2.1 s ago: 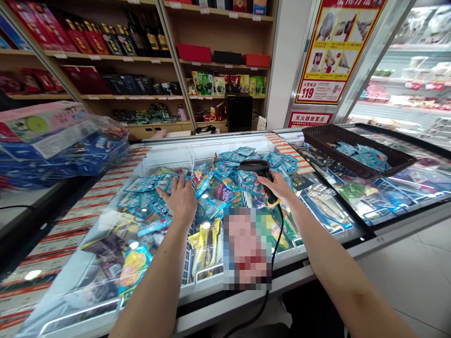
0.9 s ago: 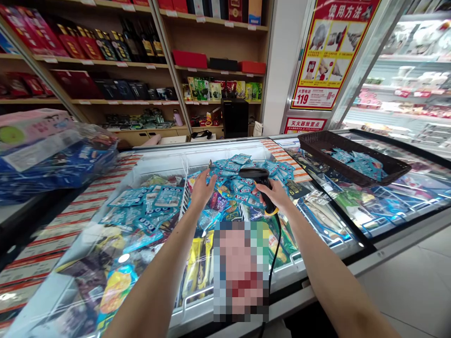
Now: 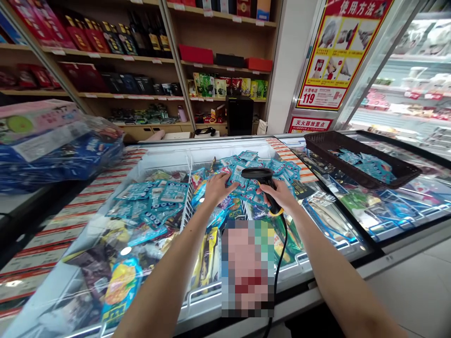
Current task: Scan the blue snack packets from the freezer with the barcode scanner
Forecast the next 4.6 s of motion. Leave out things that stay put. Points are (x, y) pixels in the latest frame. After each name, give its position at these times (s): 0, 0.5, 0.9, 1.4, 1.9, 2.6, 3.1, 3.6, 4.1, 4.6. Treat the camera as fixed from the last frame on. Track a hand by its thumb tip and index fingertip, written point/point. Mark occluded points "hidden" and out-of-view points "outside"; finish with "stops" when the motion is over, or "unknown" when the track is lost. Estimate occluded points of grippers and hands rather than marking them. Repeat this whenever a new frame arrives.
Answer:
black barcode scanner: (262, 179) (264, 180) (261, 182) (256, 185) (255, 186) (253, 187) (251, 189) stops
blue snack packet: (227, 175) (230, 174) (217, 180) (215, 180) stops
left hand: (238, 183)/(232, 174) (224, 180)/(220, 179) (215, 188)/(211, 187) (217, 189)/(211, 187) (217, 190)/(211, 186) (217, 189)/(208, 190) stops
right hand: (261, 186)/(262, 190) (263, 187)/(262, 189) (260, 191)/(260, 194) (257, 196)/(254, 194) (256, 198)/(254, 195) (254, 199)/(253, 199) (252, 202)/(248, 199) stops

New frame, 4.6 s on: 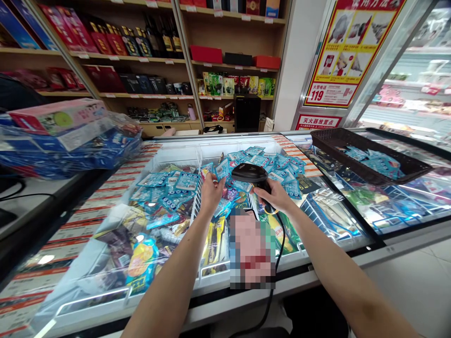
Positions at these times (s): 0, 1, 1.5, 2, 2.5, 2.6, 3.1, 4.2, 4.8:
black barcode scanner: (254, 177) (262, 174) (267, 173) (281, 163) (276, 163) (274, 163) (274, 164) (257, 178) (257, 178)
blue snack packet: (222, 170) (209, 166) (200, 176) stops
blue snack packet: hidden hidden hidden hidden (233, 180) (233, 180) (234, 181) (223, 175) (223, 175)
left hand: (226, 179)/(219, 180) (209, 175)/(200, 170) (210, 184)/(206, 174) (214, 184)/(216, 174) (241, 185)/(233, 174) (241, 187)/(233, 175) (235, 186)/(231, 181) (217, 175)/(215, 176) (217, 174)/(214, 178)
right hand: (255, 191)/(253, 188) (261, 182)/(260, 183) (264, 180)/(264, 182) (278, 167)/(275, 169) (272, 169)/(270, 172) (271, 169)/(270, 173) (270, 171)/(268, 173) (259, 189)/(260, 190) (259, 190)/(259, 191)

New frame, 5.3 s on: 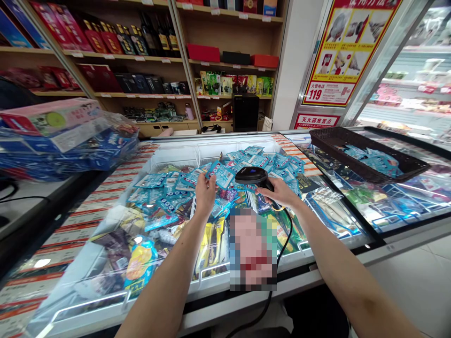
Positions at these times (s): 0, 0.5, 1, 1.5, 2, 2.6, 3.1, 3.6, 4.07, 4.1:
black barcode scanner: (256, 178) (259, 176) (284, 161) (295, 127) (259, 161) (259, 177) (258, 178) (252, 181) (250, 184) (250, 183)
blue snack packet: (223, 176) (209, 172) (170, 179) hidden hidden hidden hidden hidden hidden hidden
blue snack packet: hidden hidden hidden hidden hidden hidden (234, 166) (222, 175) stops
left hand: (216, 175)/(212, 180) (204, 174)/(200, 172) (180, 179)/(166, 171) (205, 180)/(202, 168) (205, 187)/(212, 178) (228, 174)/(226, 169) (240, 170)/(233, 162) (216, 179)/(214, 172) unknown
right hand: (258, 190)/(259, 191) (260, 188)/(262, 187) (281, 168)/(276, 169) (287, 137)/(283, 137) (261, 175)/(262, 164) (262, 185)/(265, 180) (261, 188)/(266, 185) (260, 190)/(261, 184) stops

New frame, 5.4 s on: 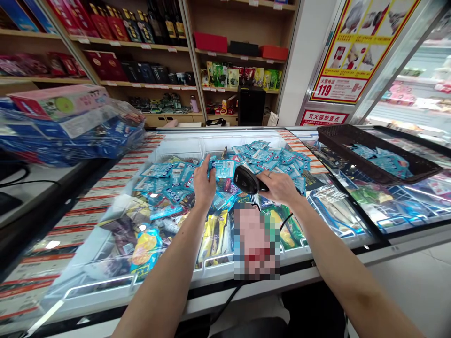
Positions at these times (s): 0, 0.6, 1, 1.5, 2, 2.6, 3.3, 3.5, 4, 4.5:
blue snack packet: (223, 168) (225, 170) (225, 170) (225, 168) (223, 167) (201, 172) (193, 175) (193, 175) hidden hidden
left hand: (215, 170)/(210, 155) (218, 170)/(212, 155) (217, 170)/(212, 155) (216, 170)/(213, 155) (212, 170)/(210, 158) (221, 177)/(222, 168) (233, 181)/(232, 167) (222, 174)/(217, 160) (216, 170)/(217, 162) (217, 170)/(218, 162)

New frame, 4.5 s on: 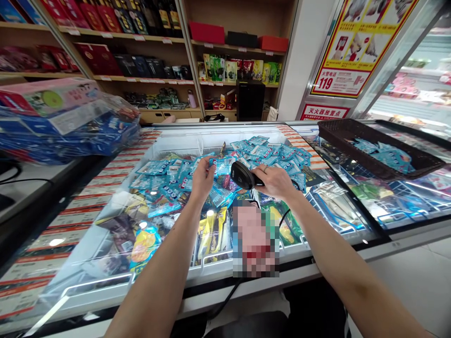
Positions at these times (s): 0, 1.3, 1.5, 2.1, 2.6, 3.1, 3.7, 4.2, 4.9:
black barcode scanner: (245, 177) (245, 176) (246, 175) (245, 176) (244, 175) (252, 172) (256, 169) (256, 170) (249, 175)
blue snack packet: (223, 166) (223, 167) (223, 166) (222, 166) (221, 165) (198, 165) (194, 168) (194, 168) hidden
left hand: (215, 167)/(215, 159) (215, 167)/(215, 158) (215, 167)/(215, 157) (213, 166)/(213, 157) (210, 165)/(211, 156) (193, 165)/(183, 154) (216, 171)/(221, 166) (236, 169)/(229, 157) unknown
right hand: (253, 185)/(253, 173) (253, 184)/(255, 175) (254, 184)/(255, 174) (253, 184)/(254, 175) (251, 184)/(254, 174) (261, 180)/(261, 172) (264, 178)/(265, 169) (263, 179)/(265, 172) (259, 183)/(257, 171)

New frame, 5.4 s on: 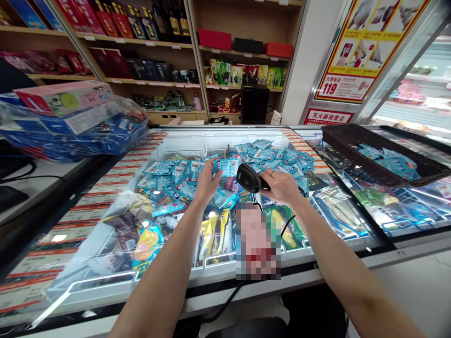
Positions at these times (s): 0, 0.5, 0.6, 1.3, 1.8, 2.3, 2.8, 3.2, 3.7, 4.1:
black barcode scanner: (252, 179) (251, 179) (251, 180) (250, 179) (251, 180) (259, 175) (269, 165) (293, 155) (285, 155) (278, 160)
blue snack packet: (228, 167) (228, 167) (227, 167) (227, 167) (207, 164) (194, 175) stops
bunch of blue snack packets: hidden hidden hidden (259, 151) (259, 151) (259, 151) (259, 151) (259, 151) (258, 154) (253, 175)
left hand: (222, 172)/(219, 159) (221, 171)/(219, 158) (221, 171)/(220, 158) (221, 171)/(221, 159) (208, 170)/(203, 155) (211, 174)/(220, 169) (228, 165)/(229, 158) (254, 145)/(249, 140) (266, 145)/(265, 143) (260, 162)/(261, 159)
right hand: (260, 187)/(261, 178) (259, 188)/(260, 179) (259, 188)/(261, 179) (258, 188)/(259, 178) (260, 188)/(258, 178) (268, 182)/(265, 173) (278, 175)/(277, 165) (296, 165)/(297, 159) (287, 164)/(286, 154) (280, 167)/(278, 164)

